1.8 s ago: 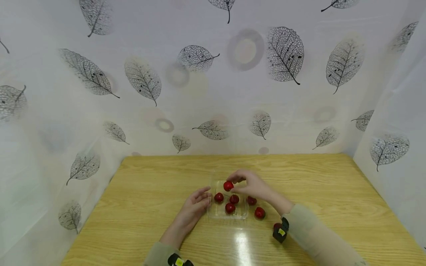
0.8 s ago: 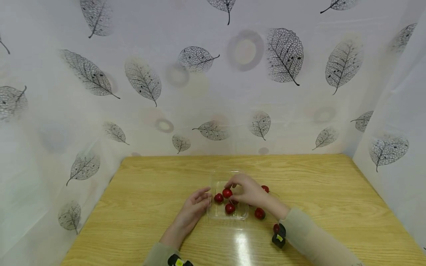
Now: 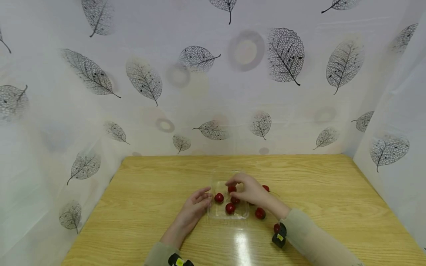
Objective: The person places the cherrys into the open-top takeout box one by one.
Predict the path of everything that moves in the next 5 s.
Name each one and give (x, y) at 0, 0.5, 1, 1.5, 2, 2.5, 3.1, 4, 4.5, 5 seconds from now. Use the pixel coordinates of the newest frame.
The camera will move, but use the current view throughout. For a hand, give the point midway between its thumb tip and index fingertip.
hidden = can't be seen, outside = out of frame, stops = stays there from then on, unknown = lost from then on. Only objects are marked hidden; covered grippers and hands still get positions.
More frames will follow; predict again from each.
dark red cherry: (266, 189) (266, 189) (266, 189) (266, 189) (266, 189) (266, 189) (264, 190) (264, 186) (263, 182) (257, 180)
right hand: (228, 190) (232, 183) (242, 178) (253, 177) (260, 180) (262, 185) (263, 189) (263, 187) (261, 182) (255, 180)

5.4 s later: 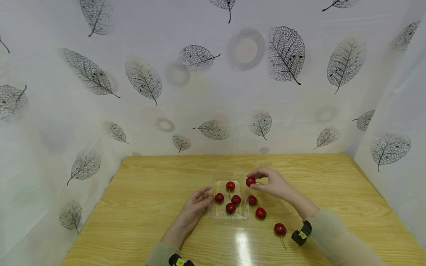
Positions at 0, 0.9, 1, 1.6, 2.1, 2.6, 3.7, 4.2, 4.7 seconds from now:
dark red cherry: (250, 182) (237, 187) (235, 188) (231, 191) (231, 196) (230, 197) (227, 202) stops
right hand: (249, 182) (234, 187) (232, 189) (229, 192) (228, 196) (228, 197) (230, 190) (239, 186) (248, 187)

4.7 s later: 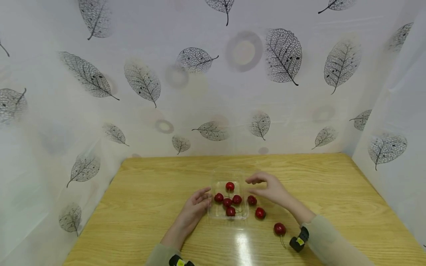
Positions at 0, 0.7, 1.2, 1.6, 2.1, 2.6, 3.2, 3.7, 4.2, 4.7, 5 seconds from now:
dark red cherry: (252, 200) (252, 200) (252, 200) (252, 200) (252, 200) (252, 199) (255, 190) (251, 183) (241, 182) (233, 183) (230, 186)
right hand: (247, 187) (253, 193) (253, 196) (251, 199) (250, 200) (251, 200) (255, 191) (251, 183) (242, 183) (232, 185) (230, 187)

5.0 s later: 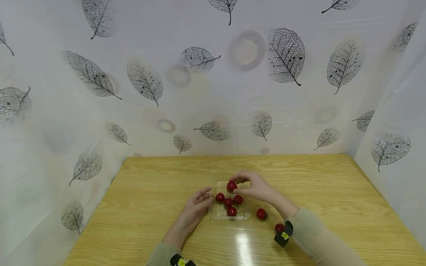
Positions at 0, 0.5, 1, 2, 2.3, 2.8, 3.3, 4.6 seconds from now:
right hand: (231, 187) (230, 190) (229, 192) (229, 191) (231, 186) (239, 184) (249, 187) (260, 205)

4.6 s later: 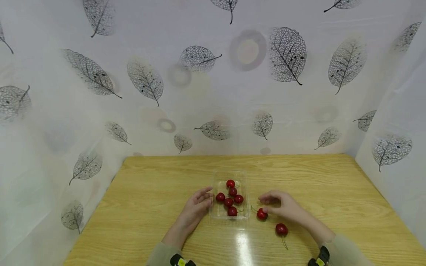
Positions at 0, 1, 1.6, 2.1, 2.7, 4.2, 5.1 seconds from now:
bright red cherry: (262, 214) (262, 213) (262, 210) (264, 198) (252, 185) (231, 188) (227, 193)
right hand: (260, 205) (259, 213) (260, 211) (261, 199) (250, 185) (230, 189) (229, 192)

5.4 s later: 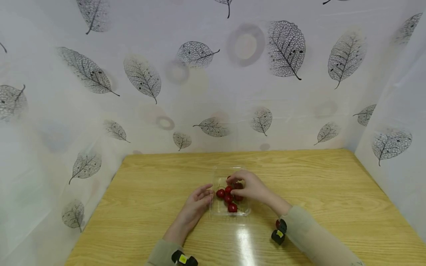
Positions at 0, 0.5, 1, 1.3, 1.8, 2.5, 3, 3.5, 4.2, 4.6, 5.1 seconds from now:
dark red cherry: (278, 224) (278, 224) (278, 224) (278, 224) (278, 224) (278, 224) (278, 224) (278, 224) (282, 223) (281, 220) (278, 213)
right hand: (229, 188) (231, 182) (242, 184) (248, 186) (261, 190) (272, 205) (274, 216) (277, 222) (279, 224) (278, 222) (275, 215)

